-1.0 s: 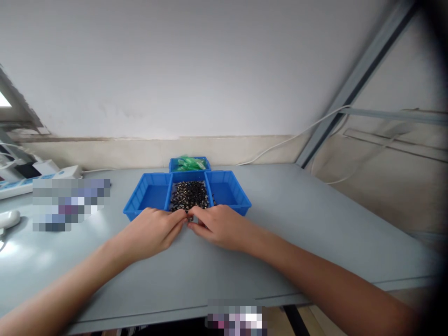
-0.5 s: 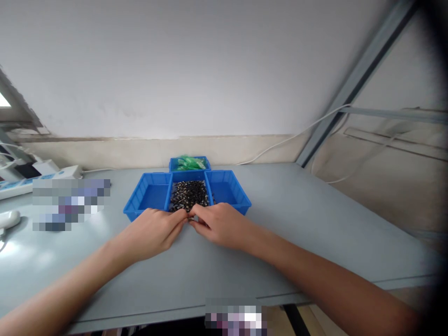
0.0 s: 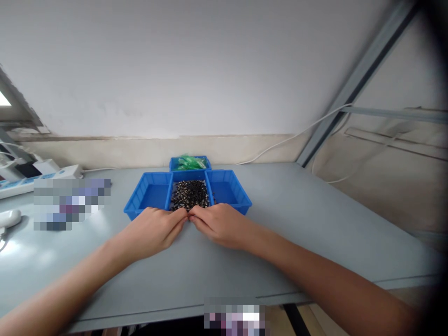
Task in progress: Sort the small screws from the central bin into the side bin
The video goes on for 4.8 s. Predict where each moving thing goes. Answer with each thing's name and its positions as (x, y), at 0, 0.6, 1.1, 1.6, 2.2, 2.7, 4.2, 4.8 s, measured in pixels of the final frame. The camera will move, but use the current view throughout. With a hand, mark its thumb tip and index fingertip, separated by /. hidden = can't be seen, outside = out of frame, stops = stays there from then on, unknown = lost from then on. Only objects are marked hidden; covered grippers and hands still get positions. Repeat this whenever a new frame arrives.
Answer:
left hand: (184, 221)/(177, 228) (180, 221)/(176, 227) (183, 219)/(179, 226) (185, 223)/(180, 229) (180, 224)/(180, 229) (186, 222)/(182, 222) (185, 218)/(187, 216) (187, 221)/(191, 216)

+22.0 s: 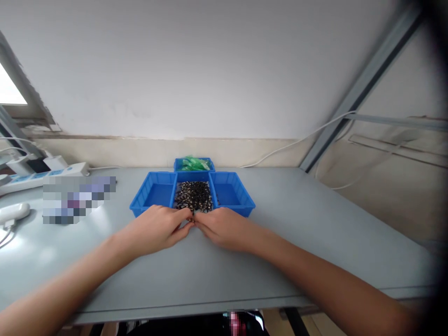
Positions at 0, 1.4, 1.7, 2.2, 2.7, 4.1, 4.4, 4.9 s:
small black screw with brass end: (193, 219) (194, 221) (193, 222) (193, 226) (193, 221) hidden (224, 194) (224, 194)
left hand: (189, 225)/(183, 227) (191, 227)/(184, 229) (192, 227)/(183, 229) (190, 231)/(184, 236) (190, 225)/(181, 233) (177, 220)/(177, 221) (172, 223)/(175, 226) (185, 225)/(185, 228)
right hand: (199, 225)/(201, 230) (197, 226)/(199, 229) (198, 227)/(200, 232) (198, 231)/(204, 234) (199, 225)/(203, 229) (199, 213)/(196, 212) (194, 234)/(194, 231) (195, 230)/(197, 231)

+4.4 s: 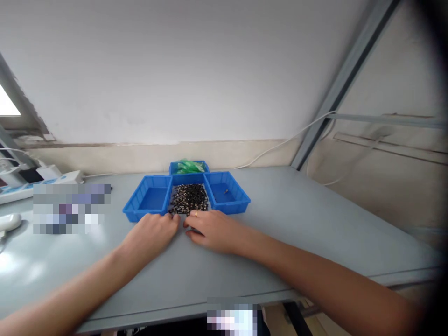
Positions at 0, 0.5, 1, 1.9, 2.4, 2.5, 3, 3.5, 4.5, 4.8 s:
left hand: (168, 224)/(172, 228) (182, 226)/(182, 229) (181, 228)/(181, 236) (186, 233)/(187, 235) (186, 233)/(186, 236) (185, 233)/(186, 236) (185, 231)/(181, 235) stops

